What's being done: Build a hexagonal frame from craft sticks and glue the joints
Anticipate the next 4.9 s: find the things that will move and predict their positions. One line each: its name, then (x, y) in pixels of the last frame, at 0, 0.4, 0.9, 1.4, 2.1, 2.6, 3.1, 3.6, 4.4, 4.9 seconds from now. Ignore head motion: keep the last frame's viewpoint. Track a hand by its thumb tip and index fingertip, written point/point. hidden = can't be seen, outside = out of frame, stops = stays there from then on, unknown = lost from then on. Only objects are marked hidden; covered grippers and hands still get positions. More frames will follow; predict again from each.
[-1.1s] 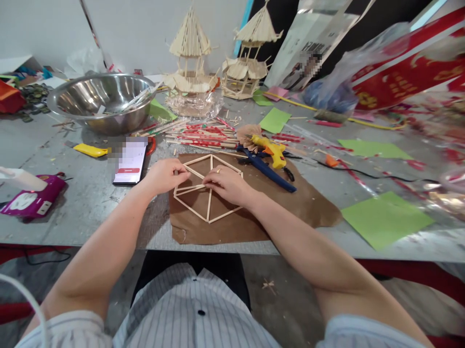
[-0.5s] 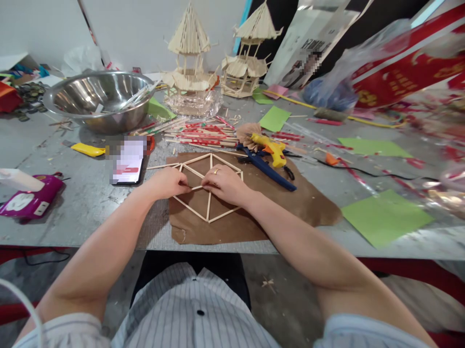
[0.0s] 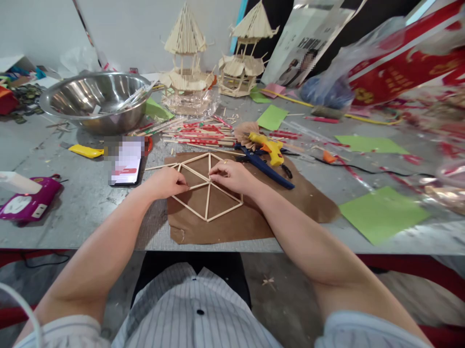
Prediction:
yellow hot glue gun: (270, 146) (270, 146) (270, 146) (270, 146) (270, 146) (270, 146) (268, 142) (250, 155) (209, 183) (202, 188)
short wooden craft stick: (193, 188) (192, 187) (192, 188) (192, 187) (192, 188) (192, 188) (192, 188) (192, 187) (189, 171) (190, 172)
left hand: (187, 188)/(185, 190) (187, 187)/(184, 190) (188, 188)/(185, 189) (187, 188)/(184, 191) (188, 187)/(184, 191) (187, 188)/(183, 191) (186, 188)/(183, 190) (186, 187)/(183, 189) (186, 177)/(181, 182) (186, 177)/(182, 182)
right hand: (212, 177)/(209, 178) (213, 181)/(208, 180) (210, 180)/(208, 181) (211, 181)/(208, 181) (210, 181)/(209, 182) (210, 180)/(208, 180) (264, 141)/(267, 141) unknown

